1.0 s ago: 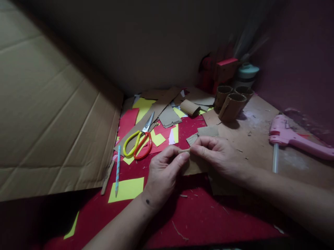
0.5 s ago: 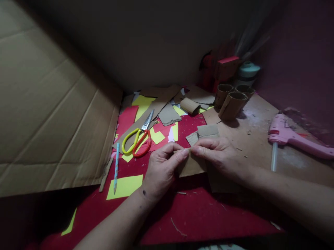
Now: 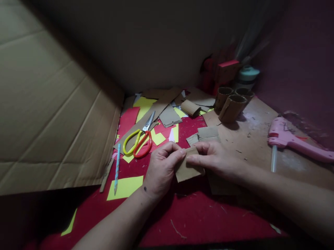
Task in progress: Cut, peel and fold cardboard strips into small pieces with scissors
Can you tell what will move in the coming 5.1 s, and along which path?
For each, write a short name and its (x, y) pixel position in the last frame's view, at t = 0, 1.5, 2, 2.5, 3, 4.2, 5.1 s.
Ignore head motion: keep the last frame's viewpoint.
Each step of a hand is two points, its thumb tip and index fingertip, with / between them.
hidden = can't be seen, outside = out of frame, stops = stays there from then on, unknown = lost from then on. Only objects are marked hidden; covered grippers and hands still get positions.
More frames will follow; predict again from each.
folded brown cardboard strip: (188, 165) (180, 138) (189, 155) (195, 162) (190, 155) (188, 150) (189, 155)
left hand: (187, 151)/(183, 159) (176, 132)/(186, 150) (180, 143)/(187, 132) (188, 154)/(192, 140) (184, 151)/(185, 129) (187, 145)/(190, 140) (182, 146)/(184, 138)
right hand: (186, 157)/(196, 163) (191, 147)/(187, 130) (200, 147)/(198, 155) (195, 162)/(202, 147) (202, 156)/(196, 142) (190, 144)/(188, 142) (190, 172)/(183, 135)

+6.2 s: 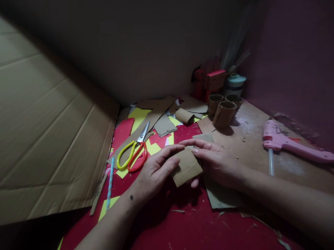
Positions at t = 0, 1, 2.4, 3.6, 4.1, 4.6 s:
folded brown cardboard strip: (186, 167) (183, 164) (190, 160) (189, 157) (187, 156) (187, 155)
left hand: (179, 158)/(185, 150) (186, 169)/(179, 140) (184, 164)/(182, 147) (188, 163)/(187, 166) (186, 161)/(180, 162) (184, 163)/(177, 165)
right hand: (189, 149)/(180, 145) (190, 161)/(180, 149) (190, 163)/(184, 147) (191, 163)/(186, 155) (196, 147)/(183, 152) (185, 172)/(178, 155)

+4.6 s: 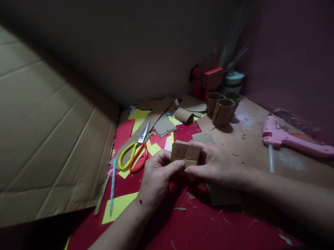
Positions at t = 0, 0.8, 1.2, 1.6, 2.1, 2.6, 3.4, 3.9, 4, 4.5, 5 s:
folded brown cardboard strip: (186, 154) (186, 156) (183, 160) (181, 163) (181, 161) (187, 151) (188, 151) (185, 154) (184, 155) (183, 152) (180, 151)
left hand: (184, 161)/(177, 164) (186, 162)/(185, 156) (187, 161)/(185, 163) (182, 157)/(184, 158) (183, 157)/(182, 159) (186, 158)/(187, 152) (184, 165)/(187, 160) (186, 161)/(186, 170) (186, 160)/(184, 169) (185, 160)/(181, 170) (181, 157)/(177, 165)
right hand: (185, 171)/(177, 154) (190, 168)/(178, 140) (182, 173)/(175, 144) (182, 181)/(176, 150) (181, 170)/(180, 143) (183, 162)/(179, 146) (186, 161)/(180, 139) (184, 155)/(180, 153) (186, 148)/(186, 160) (184, 169)/(188, 173) (183, 161)/(191, 170)

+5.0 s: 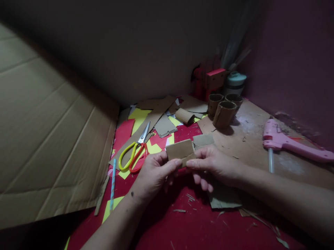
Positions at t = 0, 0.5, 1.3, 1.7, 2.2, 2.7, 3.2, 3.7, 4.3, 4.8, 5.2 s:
folded brown cardboard strip: (181, 153) (184, 155) (191, 162) (192, 161) (191, 160) (190, 161) (194, 156) (190, 164) (190, 167) (190, 170) (190, 164)
left hand: (182, 160)/(178, 167) (186, 163)/(184, 169) (192, 172)/(190, 178) (198, 173)/(193, 181) (199, 171)/(191, 180) (203, 173)/(195, 183) (188, 162)/(181, 180) (186, 162)/(189, 162) (183, 159)/(182, 166) (186, 161)/(184, 167) (183, 160)/(182, 163)
right hand: (184, 164)/(192, 172) (186, 170)/(185, 166) (189, 155)/(191, 157) (190, 152)/(194, 157) (190, 150)/(190, 155) (190, 152)/(190, 156) (192, 147)/(194, 150) (189, 158)/(188, 160) (187, 161)/(185, 165) (187, 159)/(189, 165) (190, 170)/(189, 174)

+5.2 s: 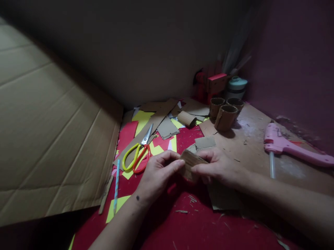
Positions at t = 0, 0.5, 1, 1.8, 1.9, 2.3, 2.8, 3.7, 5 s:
folded brown cardboard strip: (192, 165) (189, 168) (192, 171) (188, 163) (189, 164) (187, 156) (187, 159) (183, 181) (192, 160)
left hand: (186, 161)/(184, 164) (183, 160)/(183, 161) (186, 163)/(184, 166) (181, 162)/(180, 171) (186, 169)/(185, 175) (187, 164)/(189, 165) (188, 165)/(188, 162) (186, 168)/(184, 178) (192, 171)/(191, 179)
right hand: (192, 171)/(191, 175) (187, 168)/(196, 179) (189, 166)/(190, 180) (186, 164)/(189, 172) (186, 164)/(189, 167) (186, 160)/(188, 168) (188, 165)/(187, 172) (187, 182)/(193, 196) (193, 151)/(189, 159)

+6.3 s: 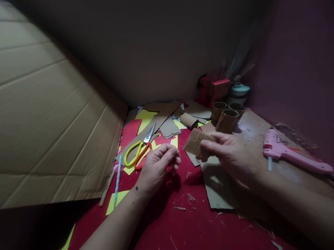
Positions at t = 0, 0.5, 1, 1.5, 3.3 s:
folded brown cardboard strip: (197, 143) (204, 137) stops
small flat cardboard piece: (194, 158) (193, 149) (183, 162) (192, 204) (155, 220)
left hand: (181, 153)/(180, 158) (190, 152)/(193, 149) (171, 167)/(176, 171) (183, 202)/(192, 204) (146, 238)/(158, 214)
right hand: (201, 141)/(202, 146) (204, 136)/(202, 138) (205, 136)/(208, 138) stops

